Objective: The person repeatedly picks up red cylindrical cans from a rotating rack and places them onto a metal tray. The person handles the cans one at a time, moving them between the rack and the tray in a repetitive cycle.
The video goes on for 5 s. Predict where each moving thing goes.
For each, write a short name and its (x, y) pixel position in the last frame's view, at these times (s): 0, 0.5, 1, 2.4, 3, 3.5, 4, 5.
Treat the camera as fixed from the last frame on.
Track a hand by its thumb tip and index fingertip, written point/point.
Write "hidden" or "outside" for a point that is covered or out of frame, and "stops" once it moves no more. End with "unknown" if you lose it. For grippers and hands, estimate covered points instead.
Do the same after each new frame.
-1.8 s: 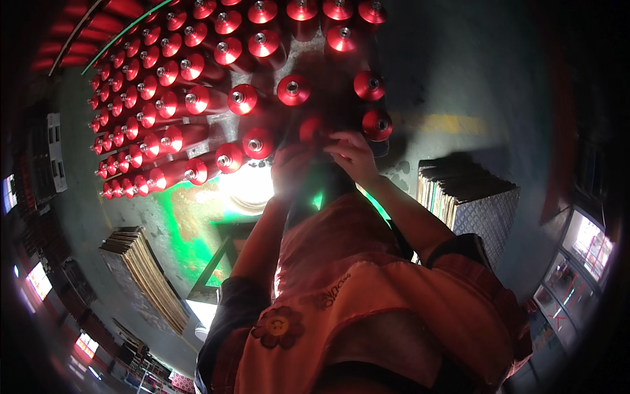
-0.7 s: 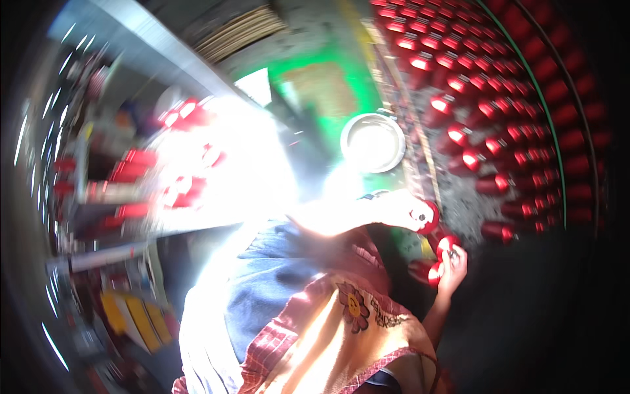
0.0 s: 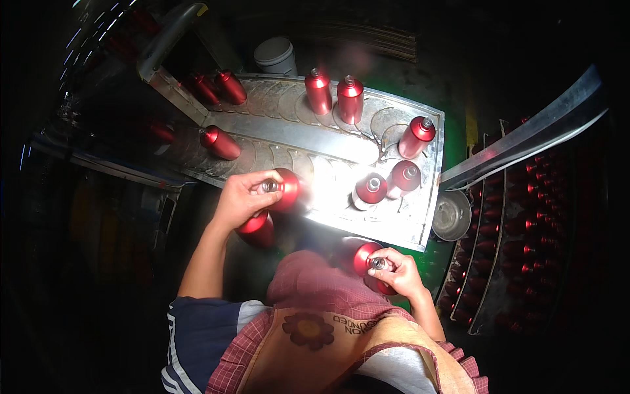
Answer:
red metal bottle: (282, 189) (264, 77) (266, 82) hidden hidden hidden hidden hidden
red metal bottle: (256, 229) (234, 95) (240, 80) hidden hidden hidden hidden hidden
red metal bottle: (367, 258) (327, 135) (355, 74) (299, 93) hidden hidden hidden hidden
red metal bottle: (379, 283) (335, 172) (366, 110) (338, 101) hidden hidden hidden hidden
red metal bottle: (526, 222) (526, 222) (526, 222) (526, 222) (526, 222) (526, 222) (526, 222) (526, 239)
red metal bottle: (522, 265) (522, 265) (522, 265) (522, 265) (522, 265) (522, 265) (531, 273) (531, 277)
red metal bottle: (535, 263) (535, 263) (535, 263) (535, 263) (535, 263) (535, 263) (535, 263) (548, 270)
left hand: (280, 197)/(282, 186) (260, 69)/(265, 66) (246, 54)/(249, 54) (424, 204)/(424, 186) (498, 305)/(493, 305) (543, 258)/(542, 257) (541, 249)/(546, 245) (541, 249)/(544, 246)
right hand: (371, 274)/(374, 261) (359, 172)/(367, 160) (372, 104)/(374, 96) (483, 207)/(490, 198) (510, 315)/(513, 310) (530, 319)/(531, 318) (543, 277)/(547, 273) (548, 268)/(550, 273)

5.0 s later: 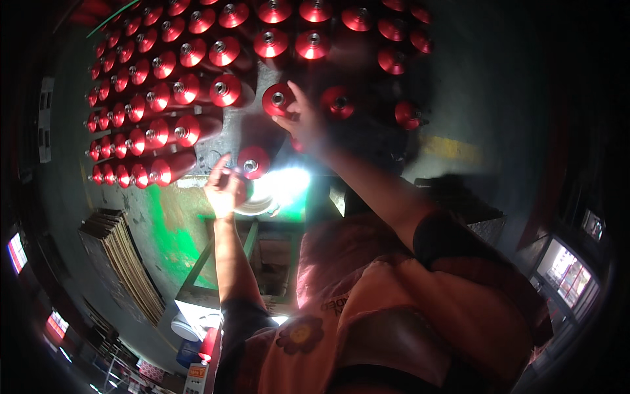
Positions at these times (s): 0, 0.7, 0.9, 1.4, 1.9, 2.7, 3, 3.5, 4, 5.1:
red metal bottle: (232, 181) (275, 257) (302, 305) (326, 354) (319, 375) (330, 382) hidden hidden hidden outside
red metal bottle: (253, 162) (270, 233) (293, 297) (316, 357) (304, 381) (315, 390) (304, 390) (301, 389) outside outside
red metal bottle: (298, 142) (340, 194) (373, 245) (371, 327) outside outside outside (238, 378) outside outside
red metal bottle: (280, 99) (310, 174) (339, 234) (355, 341) (285, 391) (292, 381) outside (234, 382) outside outside
left hand: (236, 172)/(229, 157) (266, 238)/(261, 230) (287, 291)/(282, 287) (311, 349)/(303, 348) (305, 375)/(302, 377) (315, 380)/(313, 381) (310, 379)/(308, 380) (312, 384)/(310, 383) (295, 393)/outside outside
right hand: (273, 119)/(284, 88) (319, 190)/(313, 175) (353, 242)/(346, 235) (414, 325)/(407, 328) (292, 363)/(268, 361) outside outside (230, 384)/(223, 381) (299, 391)/(283, 393) outside

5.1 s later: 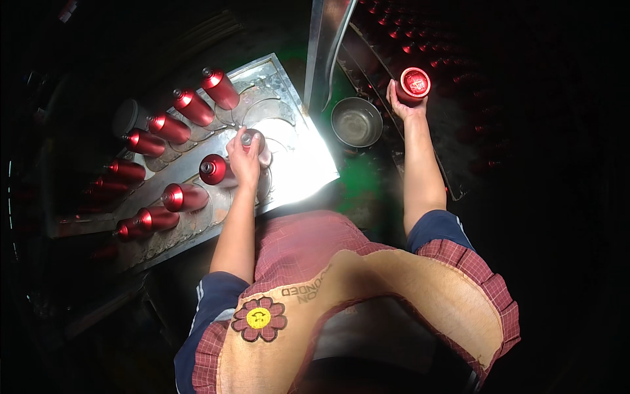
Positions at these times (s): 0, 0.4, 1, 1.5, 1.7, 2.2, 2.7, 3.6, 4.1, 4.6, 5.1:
red metal bottle: (413, 86) (449, 135) (453, 148) (320, 56) (276, 61) (282, 72) hidden hidden hidden hidden hidden
red metal bottle: (256, 148) (342, 81) (424, 112) (272, 212) (250, 201) (259, 84) hidden hidden hidden hidden hidden
red metal bottle: hidden hidden hidden hidden hidden hidden (490, 119) (487, 111) (473, 110) stops
red metal bottle: hidden hidden hidden hidden hidden hidden (496, 135) (497, 135) (486, 134) (483, 128) (483, 128)
left hand: (258, 138)/(242, 129) (288, 73)/(313, 65) (393, 89)/(406, 90) (241, 239)/(232, 217) (230, 232)/(211, 215) (255, 70)/(244, 67) (426, 91)/(419, 88) (482, 115)/(484, 111) (472, 117)/(473, 113) (478, 110)/(484, 104) (485, 108)/(490, 106)
right hand: (422, 87)/(396, 81) (460, 126)/(434, 116) (465, 139)/(446, 129) (317, 62)/(326, 42) (267, 68)/(282, 49) (367, 98)/(361, 84) (466, 144)/(465, 140) (492, 137)/(496, 138) (481, 136)/(483, 133) (489, 129)/(495, 125) (494, 130)/(498, 126)

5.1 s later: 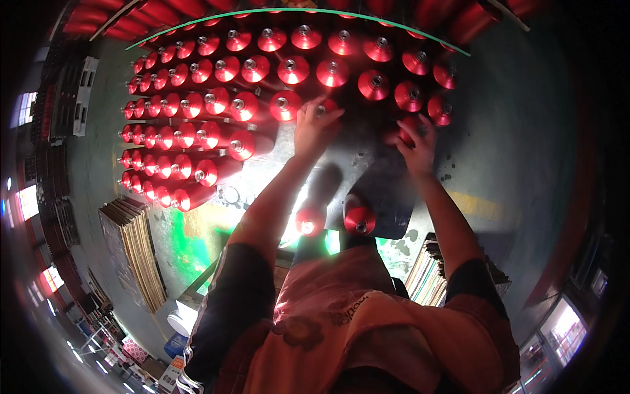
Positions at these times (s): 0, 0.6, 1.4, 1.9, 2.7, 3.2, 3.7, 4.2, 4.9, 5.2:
red metal bottle: (325, 112) (234, 274) (219, 274) (217, 277) (240, 217) (266, 212) stops
red metal bottle: (411, 131) (286, 286) (238, 280) (230, 285) (398, 184) (391, 192) (384, 201) stops
red metal bottle: (285, 105) (285, 105) (285, 105) (285, 105) (285, 105) (285, 105) (212, 178) (215, 280) stops
red metal bottle: (333, 72) (333, 72) (333, 72) (333, 72) (333, 72) (333, 72) (341, 97) (312, 243) (283, 269) (270, 278)
left hand: (337, 129)/(340, 112) (227, 258)/(230, 246) (212, 262)/(223, 253) (210, 262)/(221, 256) (251, 227)/(246, 213) (259, 196)/(251, 183) (237, 183)/(227, 170) (216, 255)/(221, 251) (214, 261)/(222, 254) (213, 262)/(221, 257)
right hand: (400, 139)/(403, 123) (285, 247)/(278, 245) (237, 254)/(230, 255) (237, 258)/(226, 257) (395, 191)/(395, 176) (343, 176)/(332, 154) (289, 126)/(278, 110) (245, 242)/(240, 244) (233, 265)/(228, 266) (232, 265)/(224, 264)

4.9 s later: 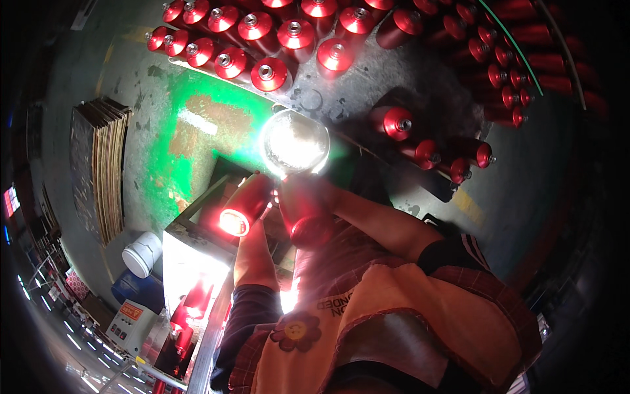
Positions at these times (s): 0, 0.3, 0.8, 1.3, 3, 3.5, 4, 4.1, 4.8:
red metal bottle: (246, 204) (242, 209) (378, 91) (407, 107) (431, 108) stops
red metal bottle: (306, 210) (304, 216) (452, 117) (441, 130) (465, 131) stops
red metal bottle: (335, 56) (335, 56) (335, 56) (335, 56) (248, 198) (252, 201) (336, 96) (348, 100) (352, 104)
red metal bottle: hidden (343, 21) (343, 21) (343, 21) (310, 197) (331, 186) (381, 63) (381, 68) (398, 81)
left hand: (241, 181)/(258, 173) (244, 181)/(263, 175) (403, 67)/(403, 44) (418, 118)/(434, 114) (263, 175)/(272, 174) (259, 170)/(263, 164) (351, 110)/(355, 96) (361, 110)/(366, 97) (288, 85)/(282, 66)
right hand: (296, 184)/(286, 185) (326, 179)/(304, 177) (488, 129)/(498, 113) (450, 141)/(451, 123) (308, 164)/(291, 168) (342, 140)/(324, 141) (380, 78)/(374, 57) (381, 85)/(371, 65) (343, 42)/(330, 23)

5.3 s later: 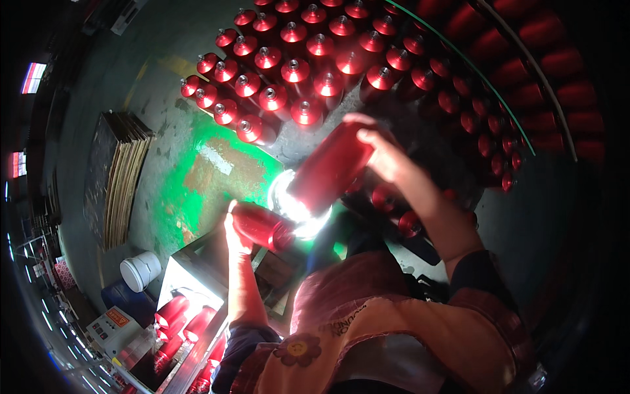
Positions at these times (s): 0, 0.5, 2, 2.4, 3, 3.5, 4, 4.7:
red metal bottle: (262, 226) (249, 245) (316, 164) stops
red metal bottle: (330, 167) (302, 240) (366, 130) (366, 130) (366, 130) (366, 130) (366, 130) hidden
red metal bottle: (306, 110) (306, 110) (306, 110) (305, 111) (256, 231) (246, 244) (241, 247) (405, 145)
red metal bottle: (379, 79) (379, 79) (379, 79) (373, 79) (343, 178) (294, 252) (285, 260) (519, 237)
left hand: (232, 210)/(239, 199) (247, 227)/(260, 218) (315, 143)/(311, 123) (316, 125)/(318, 110) (242, 213)/(239, 201) (264, 230)/(268, 224) (254, 225)/(263, 219) (389, 105)/(387, 85)
right hand: (358, 135)/(343, 122) (290, 224)/(289, 226) (370, 111)/(362, 89) (365, 84)/(361, 69) (372, 136)/(350, 126) (287, 233)/(278, 232) (283, 225)/(265, 232) (545, 248)/(550, 234)

